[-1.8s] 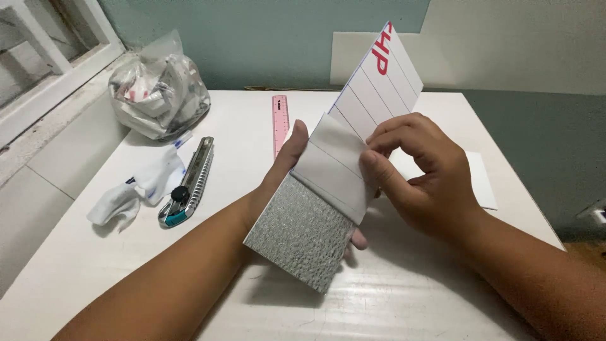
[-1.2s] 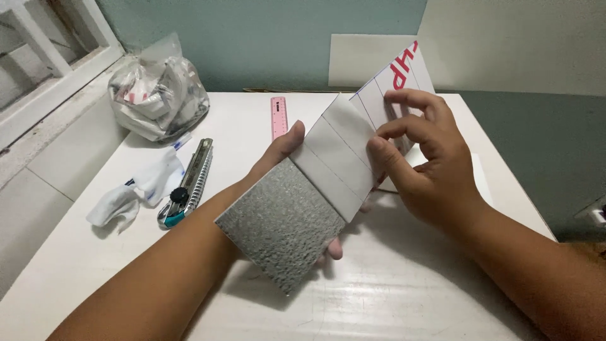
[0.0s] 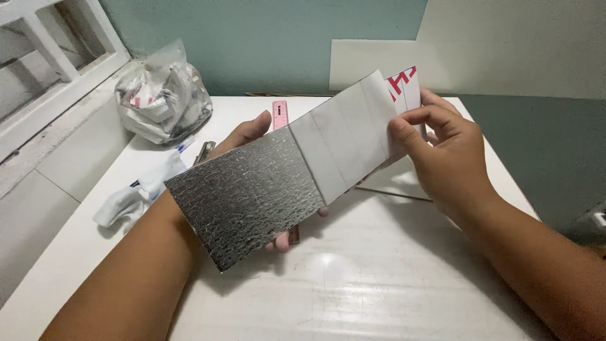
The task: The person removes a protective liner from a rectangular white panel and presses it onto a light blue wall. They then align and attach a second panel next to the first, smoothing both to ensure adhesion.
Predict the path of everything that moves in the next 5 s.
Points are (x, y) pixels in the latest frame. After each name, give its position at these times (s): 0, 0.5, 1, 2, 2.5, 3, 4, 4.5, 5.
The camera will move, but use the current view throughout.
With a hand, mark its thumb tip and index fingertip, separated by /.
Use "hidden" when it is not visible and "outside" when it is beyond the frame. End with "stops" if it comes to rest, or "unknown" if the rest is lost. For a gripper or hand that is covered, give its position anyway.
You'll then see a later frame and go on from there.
white wall panel with silver adhesive back: (303, 163) (295, 150) (282, 125) (229, 112) (195, 100) (175, 94) (145, 86) (126, 81) (108, 78)
white protective liner with red print: (346, 137) (362, 126) (356, 123) (327, 123) (323, 122) (323, 119) (328, 112) (331, 108) (332, 104)
left hand: (226, 200)/(280, 187) (219, 206)/(268, 180) (212, 227)/(254, 183) (243, 142)/(254, 68) (179, 100)/(205, 54) (140, 89)/(182, 46) (99, 75)/(155, 42) (72, 69)/(139, 39) (46, 65)/(119, 41)
right hand: (395, 122)/(394, 125) (408, 116)/(404, 127) (402, 120)/(398, 127) (387, 136)/(384, 142) (391, 137)/(388, 146) (397, 135)/(393, 145) (412, 121)/(425, 141) (421, 118)/(431, 135) (425, 118)/(435, 133)

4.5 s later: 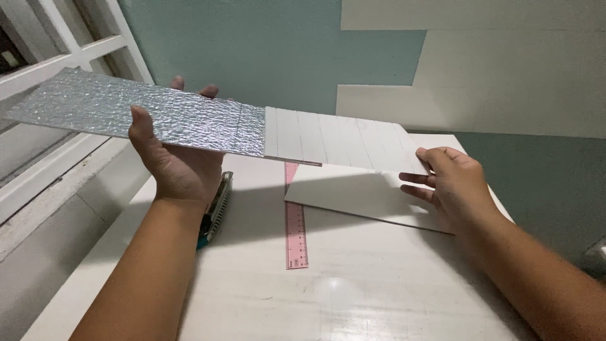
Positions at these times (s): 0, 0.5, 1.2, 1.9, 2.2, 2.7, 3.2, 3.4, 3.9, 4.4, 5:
white wall panel with silver adhesive back: (173, 117) (162, 115) (147, 113) (128, 112) (120, 113) (110, 113) (112, 113) (117, 116) (163, 118) (196, 128) (204, 133)
white protective liner with red print: (339, 140) (340, 136) (338, 135) (342, 134) (341, 132) (343, 131) (369, 135) (392, 154) (370, 175) (355, 174) (316, 196)
left hand: (140, 110)/(183, 84) (123, 107)/(170, 87) (103, 107)/(158, 84) (69, 105)/(141, 84) (58, 103)/(108, 81) (41, 106)/(88, 81) (30, 113)/(109, 88) (44, 106)/(114, 87) (117, 105)/(180, 93) (162, 115)/(212, 96) (167, 119)/(213, 102)
right hand: (420, 150)/(429, 165) (423, 150)/(433, 163) (427, 147)/(431, 158) (435, 146)/(440, 156) (436, 146)/(445, 160) (440, 144)/(447, 157) (461, 148)/(452, 145) (457, 150)/(448, 148) (417, 158)/(418, 155) (387, 174)/(385, 162) (341, 233)/(327, 195)

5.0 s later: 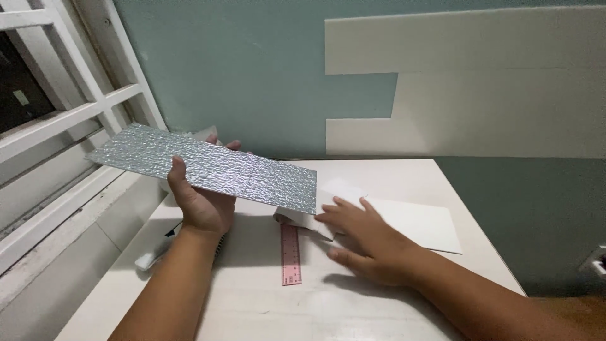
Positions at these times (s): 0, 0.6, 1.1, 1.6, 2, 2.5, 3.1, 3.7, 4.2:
white wall panel with silver adhesive back: (208, 168) (205, 167) (205, 167) (235, 170) (272, 181) (303, 171) (335, 162) (335, 156) (327, 149)
white protective liner with red print: (303, 220) (266, 201) stops
left hand: (179, 158)/(216, 141) (174, 159)/(213, 139) (170, 158)/(210, 136) (210, 169)/(229, 140) (243, 189)/(266, 148) (251, 197)/(280, 168) (267, 164)/(257, 169) (274, 173)/(262, 165) (268, 174)/(258, 171)
right hand: (330, 252)/(318, 219) (332, 246)/(322, 213) (332, 234)/(329, 211) (337, 240)/(357, 176) (357, 222)/(375, 155) (390, 184)/(389, 152) (423, 156)/(402, 168) (405, 162)/(401, 172) (398, 178)/(401, 178)

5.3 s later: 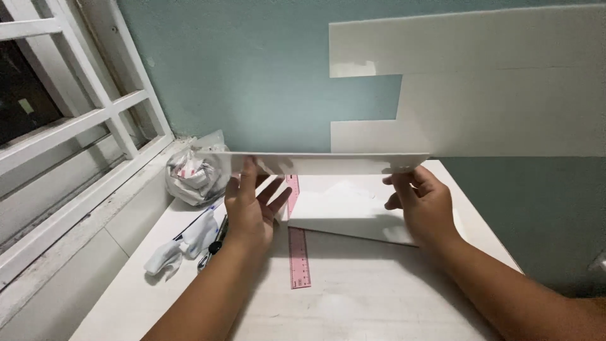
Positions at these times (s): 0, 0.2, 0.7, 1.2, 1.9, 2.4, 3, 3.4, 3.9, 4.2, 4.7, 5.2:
white wall panel with silver adhesive back: (322, 163) (309, 167) (320, 83) (340, 135) (318, 118) (325, 117) (325, 119) (322, 120) (324, 127) (324, 129) (321, 113) (325, 110)
left hand: (249, 159)/(244, 176) (250, 160)/(235, 176) (336, 112)/(279, 55) (365, 154)/(406, 118) (290, 145)/(251, 158) (278, 108)/(265, 150) (309, 92)/(299, 134) (311, 95)/(287, 142) (306, 100)/(285, 145) (302, 115)/(276, 153) (300, 130)/(269, 153) (313, 129)/(277, 146)
right hand: (396, 172)/(391, 170) (391, 179)/(392, 164) (429, 169)/(418, 161) (421, 160)/(422, 156) (402, 115)/(402, 114) (396, 119)/(396, 115) (389, 123)/(394, 111) (381, 128)/(388, 123) (379, 109)/(381, 113) (376, 109)/(378, 112) (382, 122)/(383, 124) (387, 123)/(387, 127)

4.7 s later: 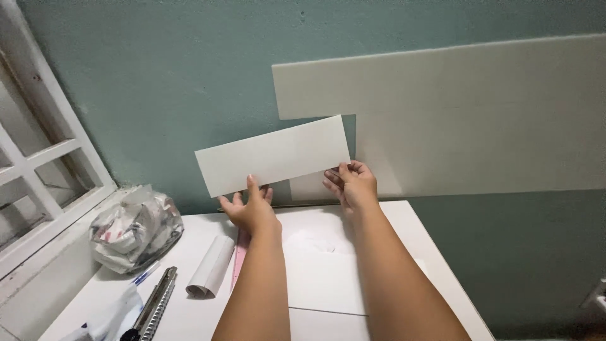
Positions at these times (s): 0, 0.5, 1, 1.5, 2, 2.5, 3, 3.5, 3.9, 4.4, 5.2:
white wall panel with silver adhesive back: (275, 156) (279, 153) (280, 148) (281, 144) stops
left hand: (250, 176)/(219, 202) (264, 175)/(229, 193) (275, 172)/(239, 184) (266, 163)/(240, 181) (285, 166)/(247, 170) (287, 165)/(253, 168) (286, 165)/(252, 167) (286, 166)/(252, 167) (287, 165)/(254, 165) (287, 166)/(253, 165) (294, 167)/(255, 163)

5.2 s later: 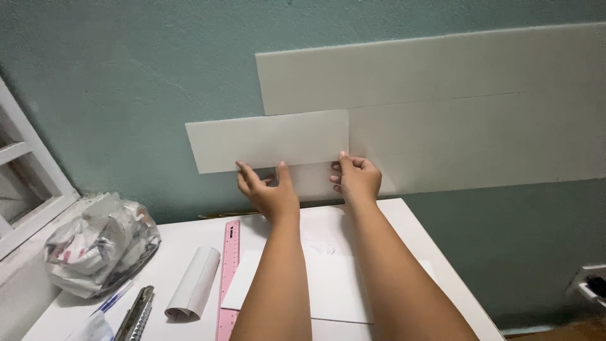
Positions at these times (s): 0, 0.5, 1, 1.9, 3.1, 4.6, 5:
left hand: (283, 166)/(241, 164) (283, 166)/(240, 163) (288, 165)/(245, 151) (295, 167)/(255, 146) stops
right hand: (341, 156)/(342, 162) (341, 156)/(342, 161) (341, 156)/(342, 162) (348, 157)/(345, 170) (364, 130)/(346, 116) (364, 155)/(348, 151) (362, 160)/(349, 160)

